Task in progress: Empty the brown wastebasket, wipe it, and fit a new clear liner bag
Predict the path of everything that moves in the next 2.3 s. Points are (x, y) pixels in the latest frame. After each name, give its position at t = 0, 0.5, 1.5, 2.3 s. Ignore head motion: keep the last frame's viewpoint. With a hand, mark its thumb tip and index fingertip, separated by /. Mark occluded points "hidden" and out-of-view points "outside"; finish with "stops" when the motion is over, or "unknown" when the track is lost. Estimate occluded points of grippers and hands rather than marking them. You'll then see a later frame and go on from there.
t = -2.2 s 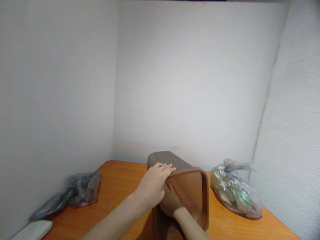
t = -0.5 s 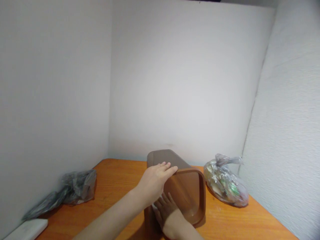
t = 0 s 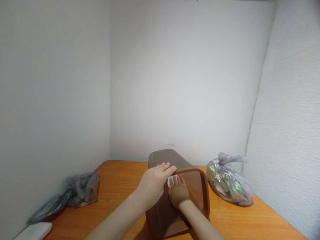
brown wastebasket: (177, 192) (176, 194) (166, 192) (160, 202)
white wipe: (173, 181) (179, 186) (199, 203) (174, 161)
left hand: (160, 178)/(176, 170) (161, 177)/(177, 171) (147, 179)/(156, 167) (158, 174)/(171, 160)

